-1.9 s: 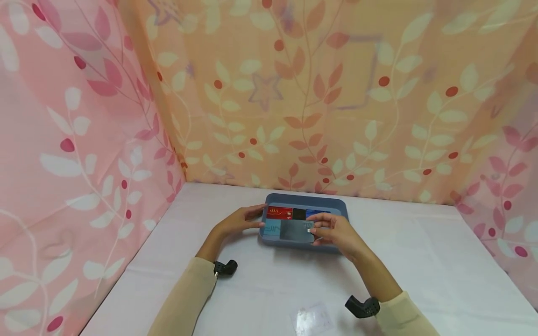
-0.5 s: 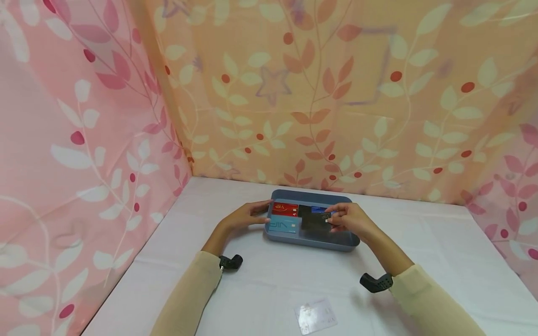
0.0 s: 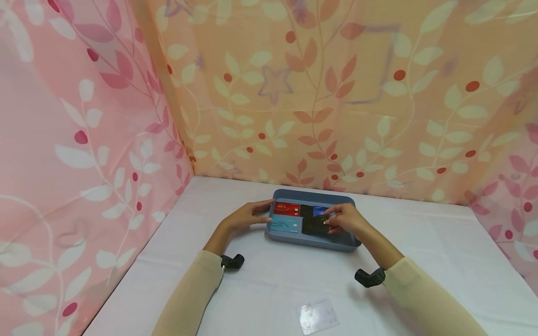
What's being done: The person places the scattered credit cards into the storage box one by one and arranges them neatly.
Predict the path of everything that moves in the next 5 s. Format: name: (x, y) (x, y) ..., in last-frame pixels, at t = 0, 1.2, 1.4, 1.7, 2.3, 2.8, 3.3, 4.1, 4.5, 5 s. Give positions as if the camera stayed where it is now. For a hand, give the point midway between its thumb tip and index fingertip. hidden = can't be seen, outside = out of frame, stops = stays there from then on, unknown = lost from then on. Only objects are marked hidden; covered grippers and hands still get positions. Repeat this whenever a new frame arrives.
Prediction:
right hand: (325, 220) (322, 223) (322, 222) (322, 220) (323, 220) (326, 217) (328, 223) (332, 253) (331, 282) (329, 309)

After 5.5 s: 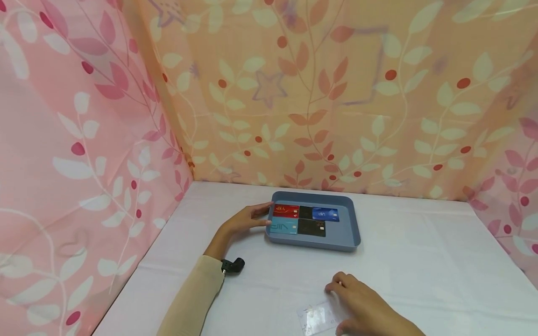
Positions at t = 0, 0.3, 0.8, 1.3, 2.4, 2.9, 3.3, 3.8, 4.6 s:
white floral credit card: (319, 318) (318, 318) (318, 317) (318, 314) (323, 313) (330, 291) (335, 275) (339, 250) (338, 226)
right hand: (328, 316) (330, 316) (325, 314) (329, 314) (330, 299) (338, 281) (342, 265) (348, 246) (348, 222)

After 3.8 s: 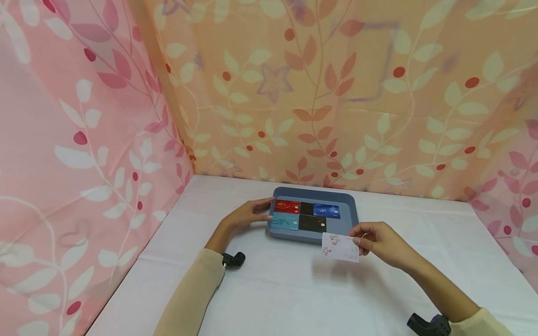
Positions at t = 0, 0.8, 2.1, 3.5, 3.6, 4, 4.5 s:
white floral credit card: (340, 247) (339, 224) (328, 225) stops
right hand: (350, 243) (350, 220) (338, 219) (337, 222) (337, 222) stops

